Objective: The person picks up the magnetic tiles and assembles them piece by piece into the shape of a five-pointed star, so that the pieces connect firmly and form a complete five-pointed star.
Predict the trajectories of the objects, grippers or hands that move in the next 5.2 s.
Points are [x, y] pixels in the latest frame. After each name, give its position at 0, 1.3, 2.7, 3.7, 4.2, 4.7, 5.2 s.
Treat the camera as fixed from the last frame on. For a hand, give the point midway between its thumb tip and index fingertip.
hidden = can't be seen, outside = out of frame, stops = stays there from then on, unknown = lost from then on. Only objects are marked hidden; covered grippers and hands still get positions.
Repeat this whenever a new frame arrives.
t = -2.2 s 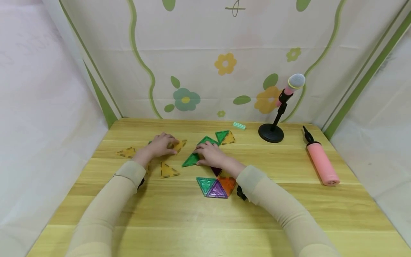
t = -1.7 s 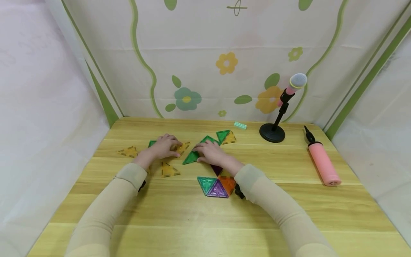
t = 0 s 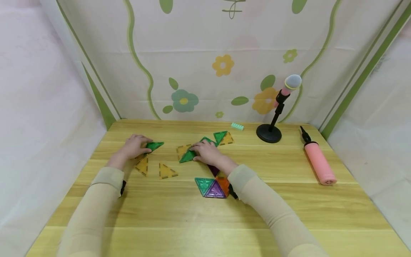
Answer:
yellow triangular magnetic tile: [167, 172] [165, 171] [173, 175] [177, 179] stops
left hand: [150, 145] [151, 146] [150, 146] [150, 146] [144, 149] [141, 161] [143, 165]
right hand: [190, 155] [166, 176] [169, 178] [176, 183] [177, 182] stops

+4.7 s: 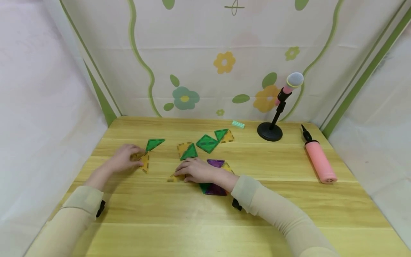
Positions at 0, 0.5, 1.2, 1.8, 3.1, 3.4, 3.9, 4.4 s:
yellow triangular magnetic tile: [145, 162] [144, 163] [152, 167] [165, 170] [172, 173] stops
yellow triangular magnetic tile: [137, 155] [137, 155] [137, 155] [137, 155] [137, 155] [137, 155] [127, 150] [129, 151]
left hand: [142, 158] [144, 163] [153, 167] [166, 171] [154, 161] [141, 155] [130, 149] [131, 151]

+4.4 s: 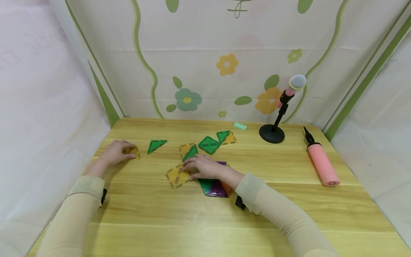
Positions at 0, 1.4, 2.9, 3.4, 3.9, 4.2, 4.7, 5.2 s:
yellow triangular magnetic tile: [133, 151] [142, 168] [155, 165] [154, 166] [156, 167] [155, 168] [154, 166] [157, 166]
left hand: [133, 152] [140, 166] [149, 148] [149, 144] stops

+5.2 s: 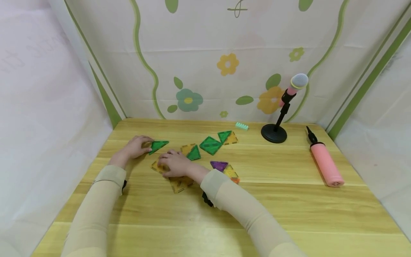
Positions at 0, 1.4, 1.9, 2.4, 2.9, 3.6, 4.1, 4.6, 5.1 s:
yellow triangular magnetic tile: [159, 166] [165, 165] [165, 163] [165, 160] [166, 157] stops
multicolored five-triangle magnetic tile assembly: [225, 171] [225, 171] [225, 171] [225, 171] [225, 171] [225, 171] [220, 181] stops
left hand: [151, 145] [150, 145] [151, 146] [156, 148] [157, 148] [180, 156] [204, 183] [205, 188] [206, 186]
right hand: [158, 172] [165, 165] [163, 167] [164, 163] [169, 158] [205, 160] [215, 169] [215, 170] [219, 171]

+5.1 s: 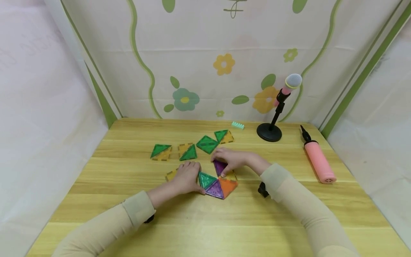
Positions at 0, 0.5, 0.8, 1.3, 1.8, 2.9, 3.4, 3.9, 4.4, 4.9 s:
yellow triangular magnetic tile: [171, 176] [171, 176] [171, 176] [171, 176] [171, 176] [171, 176] [171, 176] [176, 172] [178, 171] [175, 176]
left hand: [203, 184] [203, 179] [203, 174] [204, 168] [206, 166] [214, 167] [197, 162] [180, 176] [182, 176] [180, 171]
right hand: [216, 170] [218, 169] [222, 161] [226, 159] [223, 161] [221, 164] [220, 169] [220, 179] stops

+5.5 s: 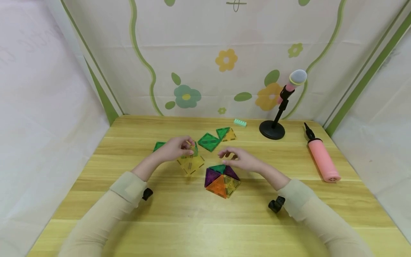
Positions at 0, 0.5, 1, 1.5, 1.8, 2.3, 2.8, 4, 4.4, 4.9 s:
yellow triangular magnetic tile: [196, 163] [214, 157] [223, 157] [222, 158] [222, 159] [220, 161] [220, 164] [230, 167] [232, 169] [232, 171]
yellow triangular magnetic tile: [186, 164] [204, 159] [212, 157] [212, 159] [212, 160] [212, 160] [212, 162] [222, 161] hidden hidden
left hand: [194, 151] [210, 145] [212, 151] [212, 154] [212, 155] [208, 153] [192, 141] [192, 149] stops
right hand: [220, 159] [218, 153] [226, 152] [224, 154] [222, 156] [221, 154] [221, 167] [224, 175] stops

